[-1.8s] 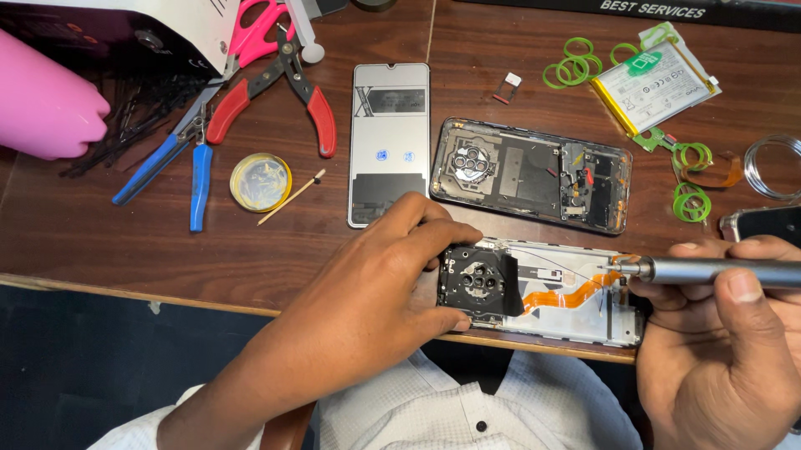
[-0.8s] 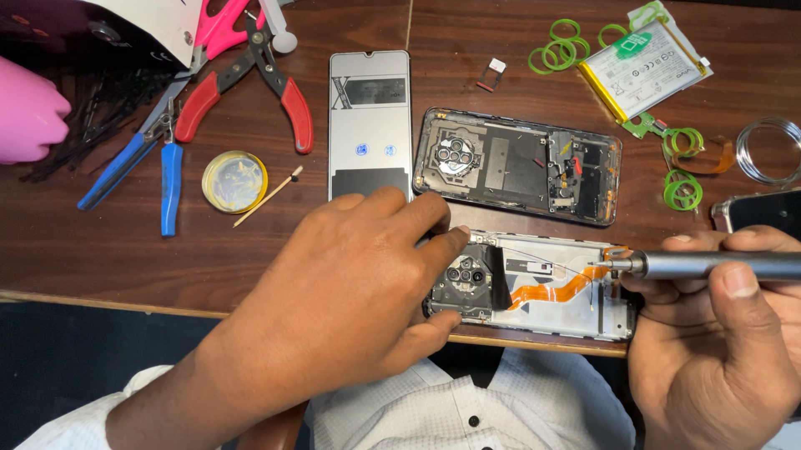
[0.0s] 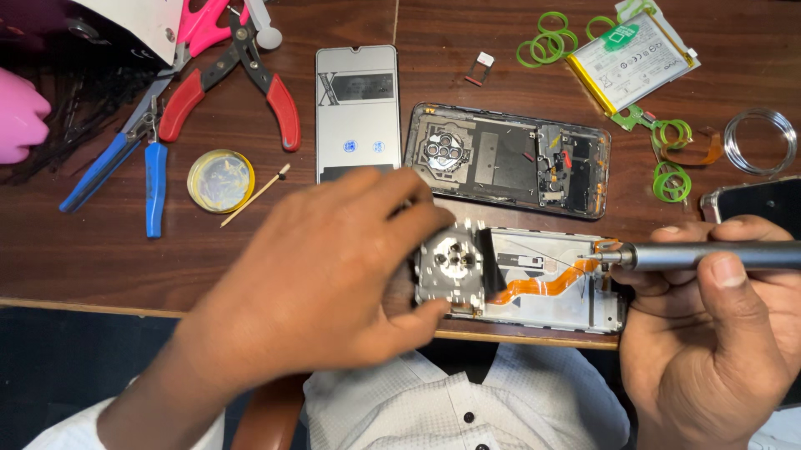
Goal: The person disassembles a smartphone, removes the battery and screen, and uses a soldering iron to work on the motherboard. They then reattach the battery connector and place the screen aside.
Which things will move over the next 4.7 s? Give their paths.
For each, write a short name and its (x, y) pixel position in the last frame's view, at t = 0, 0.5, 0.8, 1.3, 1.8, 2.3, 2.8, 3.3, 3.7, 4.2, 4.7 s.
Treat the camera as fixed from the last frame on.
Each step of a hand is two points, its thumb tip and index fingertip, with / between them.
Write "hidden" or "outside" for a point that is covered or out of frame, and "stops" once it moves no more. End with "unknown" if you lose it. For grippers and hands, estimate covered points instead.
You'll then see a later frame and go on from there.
silver electric screwdriver: (713, 256) (723, 261) (682, 286) (617, 276) (599, 270) (573, 282) (568, 276) (566, 267) (585, 270) (575, 271) (571, 276)
phone frame with motherboard and orange ribbon cable: (523, 280) (523, 280) (523, 280) (523, 280) (523, 280) (523, 270) (516, 270) (510, 272) (510, 273) (504, 273) (497, 273)
black motherboard cover with camera cutouts: (456, 265) (481, 139) (483, 151) stops
left hand: (439, 303)/(429, 221) (464, 181)/(449, 101) (466, 188)/(457, 123) (421, 276)/(409, 192) (414, 297)/(397, 202) (410, 302)/(392, 207) (406, 313)/(385, 216) (406, 323)/(385, 222) (407, 326)/(386, 225) stops
right hand: (718, 272)/(717, 254) (711, 279)/(724, 261) (643, 288)/(685, 284) (571, 273)/(616, 250) (557, 264)/(600, 250) (526, 276)/(568, 248) (496, 299)/(507, 255) (487, 293)/(504, 248) (489, 290)/(520, 261) (488, 285)/(518, 253) (477, 289)/(496, 264)

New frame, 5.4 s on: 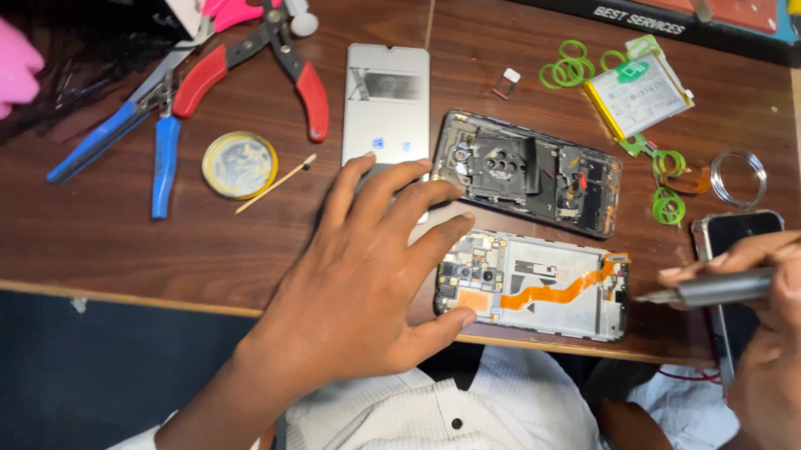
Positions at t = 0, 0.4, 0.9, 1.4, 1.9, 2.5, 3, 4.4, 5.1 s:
silver electric screwdriver: (757, 284) (742, 317) (733, 288) (716, 274) (720, 328) (689, 246) (680, 203) (715, 207) (715, 207)
phone frame with motherboard and orange ribbon cable: (532, 285) (532, 285) (532, 285) (532, 285) (532, 285) (532, 285) (532, 285) (531, 285) (567, 287)
left hand: (466, 321)/(458, 221) (484, 318)/(483, 216) (459, 316)/(451, 224) (487, 309)/(480, 227) (477, 301)/(465, 228) (499, 336)/(503, 223) (470, 338)/(475, 228) (491, 273)/(494, 212) (547, 284)/(551, 264)
right hand: (784, 262)/(739, 270) (774, 299)/(747, 285) (757, 302)/(714, 305) (747, 283)/(691, 289) (732, 285)/(700, 279) (656, 285)/(707, 241) (653, 240)/(693, 201) (638, 277)/(633, 258) (643, 304)/(714, 241)

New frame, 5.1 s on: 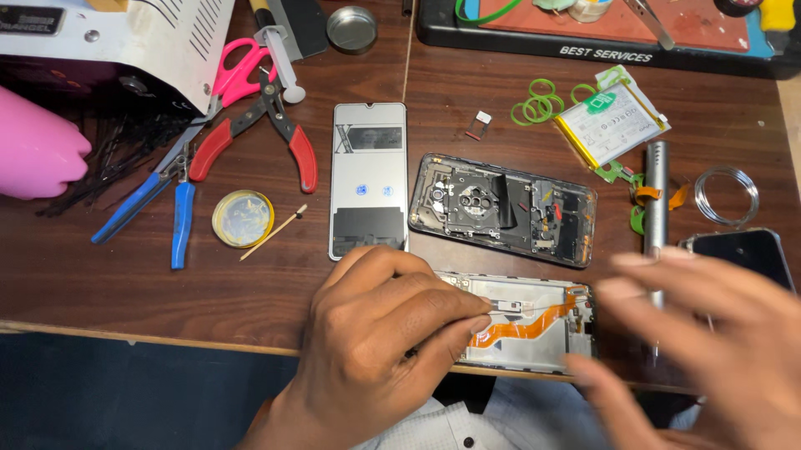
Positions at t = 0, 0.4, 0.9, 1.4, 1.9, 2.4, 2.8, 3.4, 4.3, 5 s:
phone frame with motherboard and orange ribbon cable: (503, 323) (498, 323) (498, 323) (498, 323) (498, 323) (498, 323) (498, 323) (498, 323) (498, 323) (467, 304)
thin black antenna cable: (503, 307) (505, 344) (520, 387) (508, 386) (521, 413) (518, 419) (507, 410) (517, 388) (488, 344) (441, 260)
left hand: (474, 322)/(472, 305) (489, 358)/(474, 342) (509, 395)/(493, 373) (503, 388)/(478, 369) (520, 407)/(501, 386) (509, 406)/(499, 390) (498, 403)/(489, 383) (505, 391)/(491, 372) (474, 350)/(462, 331) (433, 322)/(407, 254)
right hand: (575, 338)/(626, 278) (524, 352)/(536, 335) (533, 376)/(544, 360) (519, 389)/(533, 363) (516, 402)/(536, 394) (509, 402)/(527, 397) (507, 401)/(523, 392) (523, 388)/(531, 370) (506, 348)/(517, 333) (463, 274)/(459, 258)

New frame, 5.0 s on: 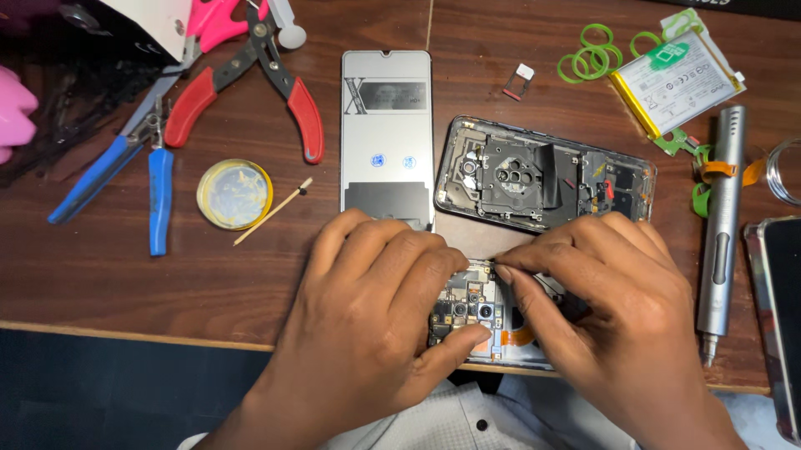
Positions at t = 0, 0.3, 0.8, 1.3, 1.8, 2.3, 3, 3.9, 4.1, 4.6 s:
phone frame with motherboard and orange ribbon cable: (521, 314) (506, 312) (501, 313) (500, 315) (509, 321) (497, 323) (498, 330) (521, 347) (521, 347) (566, 360)
thin black antenna cable: (491, 261) (467, 258) (460, 256) (461, 259) hidden hidden hidden hidden hidden hidden
left hand: (484, 339)/(455, 258) (483, 333)/(438, 250) (477, 337)/(433, 261) (476, 337)/(441, 265) (475, 355)/(446, 272) (466, 352)/(426, 274) (457, 360)/(423, 273) (490, 414)/(424, 286) (494, 411)/(438, 284) (558, 400)/(513, 283)
right hand: (516, 279)/(515, 260) (492, 274)/(493, 255) (484, 278)/(482, 257) (487, 279)/(491, 259) (495, 292)/(484, 264) (494, 306)/(471, 263) (517, 321)/(468, 266) (507, 305)/(511, 294) (511, 303)/(525, 295) (578, 308)/(600, 305)

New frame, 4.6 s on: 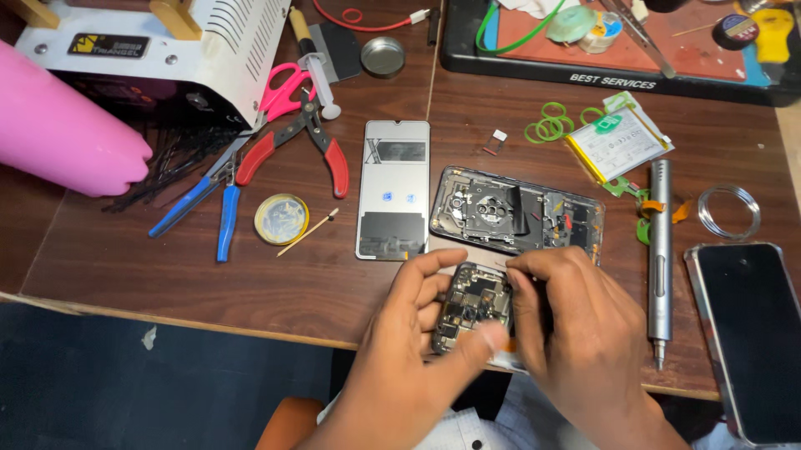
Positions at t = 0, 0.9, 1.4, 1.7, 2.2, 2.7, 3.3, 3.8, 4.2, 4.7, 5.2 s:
phone frame with motherboard and orange ribbon cable: (509, 319) (513, 327) (499, 343) (494, 345) (492, 342) (494, 347) (496, 353) stops
thin black antenna cable: hidden hidden hidden hidden (554, 381) (552, 396) (552, 410) hidden hidden hidden (529, 340)
left hand: (492, 332)/(469, 260) (459, 285)/(470, 281) (481, 308)/(480, 301) (474, 311)/(474, 306) (469, 315)/(473, 307) (470, 324)/(473, 315) (472, 336)/(477, 323) (476, 344)/(476, 333) (476, 349)/(478, 335) (479, 341)/(480, 333) (468, 329)/(458, 322)
right hand: (513, 276)/(523, 267) (643, 310)/(646, 289) (505, 305)/(513, 286) (497, 314)/(513, 295) (488, 322)/(510, 312) (489, 349)/(511, 334) (487, 362)/(515, 342) (505, 399)/(507, 355) (506, 403)/(508, 355) (499, 376)/(514, 342) (521, 341)/(539, 325)

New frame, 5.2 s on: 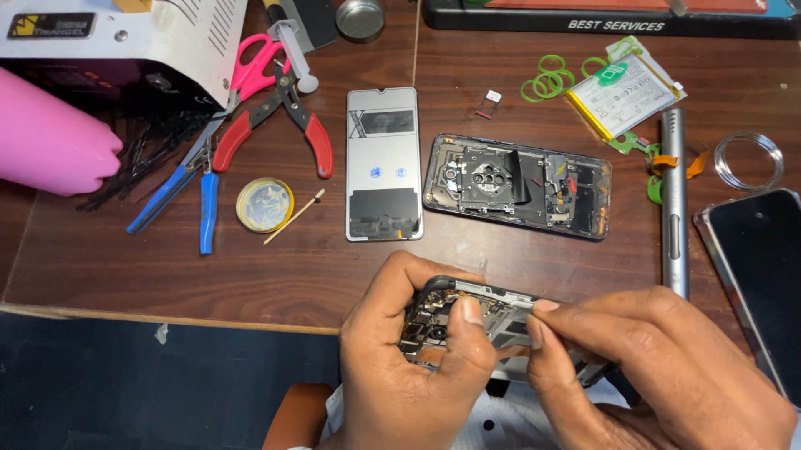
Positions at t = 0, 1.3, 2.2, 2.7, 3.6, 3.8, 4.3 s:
phone frame with motherboard and orange ribbon cable: (509, 334) (510, 334) (509, 338) (513, 371) (463, 338) (464, 335) (453, 311)
thin black antenna cable: (541, 315) (521, 315) (516, 316) (568, 373) (547, 339) (552, 343) hidden
left hand: (473, 307)/(462, 300) (487, 313)/(464, 318) (491, 317)/(465, 318) (497, 342)/(463, 337) (456, 300)/(427, 302) (457, 295)/(429, 297) (410, 266)/(389, 266)
right hand: (531, 317)/(551, 298) (515, 329)/(522, 281) (523, 323)/(526, 300) (538, 339)/(525, 325) (553, 347)/(522, 330) (562, 353)/(529, 338) (610, 314)/(584, 252)

